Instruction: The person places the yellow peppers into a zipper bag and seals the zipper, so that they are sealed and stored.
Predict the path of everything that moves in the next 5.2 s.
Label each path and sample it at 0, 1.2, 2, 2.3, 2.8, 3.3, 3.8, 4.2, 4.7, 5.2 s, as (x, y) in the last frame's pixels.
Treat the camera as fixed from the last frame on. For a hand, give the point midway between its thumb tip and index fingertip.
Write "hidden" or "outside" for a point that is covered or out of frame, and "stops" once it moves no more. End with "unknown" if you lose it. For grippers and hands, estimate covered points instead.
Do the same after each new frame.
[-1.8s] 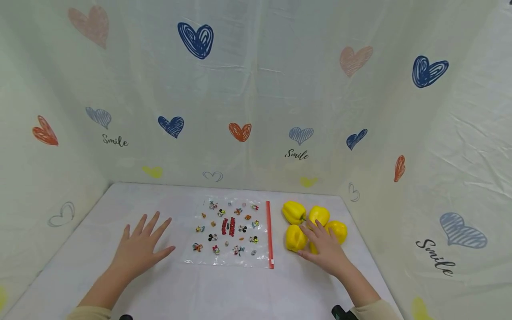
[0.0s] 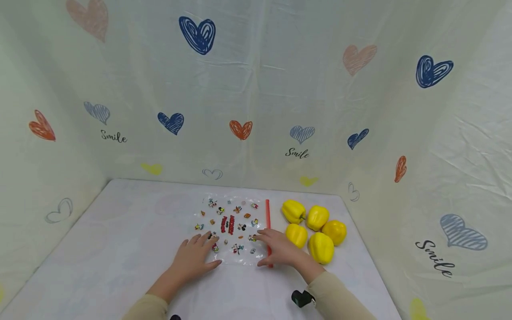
clear cartoon-print zipper bag: (229, 228) (225, 228) (221, 230) (222, 231) (220, 234) (217, 236) (214, 236) (214, 231) stops
right hand: (252, 253) (242, 264) (231, 275) (231, 275) (235, 267) (235, 260) (228, 259) (226, 255) stops

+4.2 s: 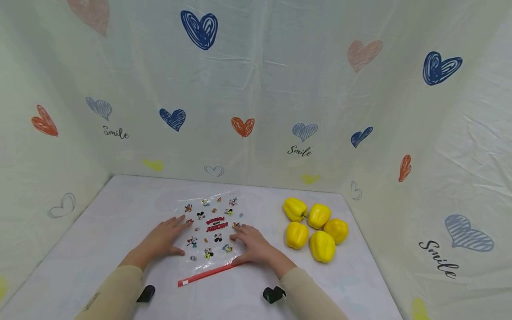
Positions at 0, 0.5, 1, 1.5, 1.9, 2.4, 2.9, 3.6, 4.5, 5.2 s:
left hand: (183, 242) (189, 242) (199, 251) (200, 256) (205, 258) (207, 259) (206, 260) (206, 258) (205, 256) (208, 255)
right hand: (227, 252) (225, 252) (225, 250) (224, 249) (225, 247) (224, 245) (224, 244) (223, 258) (228, 255) (228, 239)

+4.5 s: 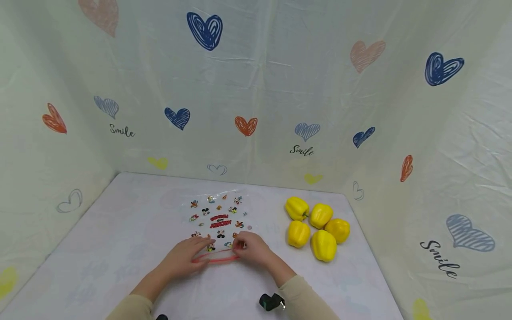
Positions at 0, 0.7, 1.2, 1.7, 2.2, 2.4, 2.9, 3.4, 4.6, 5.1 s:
clear cartoon-print zipper bag: (218, 225) (221, 225) (223, 224) (224, 220) stops
yellow bell pepper: (298, 234) (298, 234) (298, 234) (298, 234) (298, 234) (298, 234) (298, 234) (298, 232) (292, 234) (283, 237)
left hand: (208, 253) (211, 251) (208, 250) (210, 242) unknown
right hand: (230, 252) (230, 237) (230, 232) (242, 227) (277, 224) (288, 224) (294, 231) (294, 235) (288, 236) (279, 240)

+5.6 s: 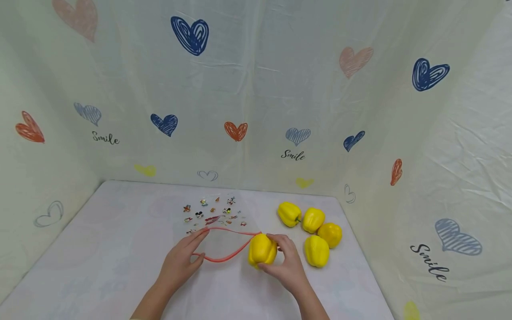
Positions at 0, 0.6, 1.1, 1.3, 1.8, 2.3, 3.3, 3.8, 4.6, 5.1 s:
yellow bell pepper: (262, 251) (244, 254) (238, 253) (238, 253) (235, 256) (232, 257) (225, 256) (222, 251) (221, 239) (221, 230)
left hand: (201, 246) (208, 248) (211, 252) (211, 255) (214, 258) (213, 259) (206, 259) stops
right hand: (258, 251) (241, 253) (235, 252) (235, 252) (230, 255) (226, 258) (223, 258) (220, 251) (218, 237) (218, 230)

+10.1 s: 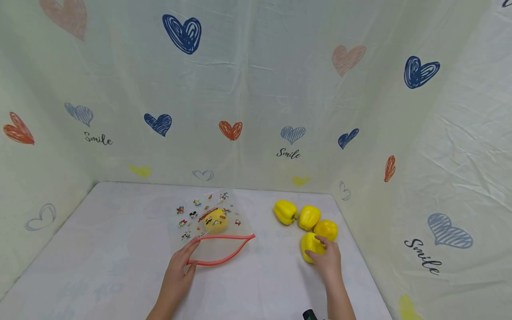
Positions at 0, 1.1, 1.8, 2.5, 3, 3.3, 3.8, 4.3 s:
yellow bell pepper: (312, 247) (311, 248) (303, 248) (278, 252) (261, 259) (251, 262) (236, 262) (228, 256)
right hand: (312, 247) (313, 249) (303, 248) (275, 253) (257, 260) (248, 262) (232, 260) (224, 254)

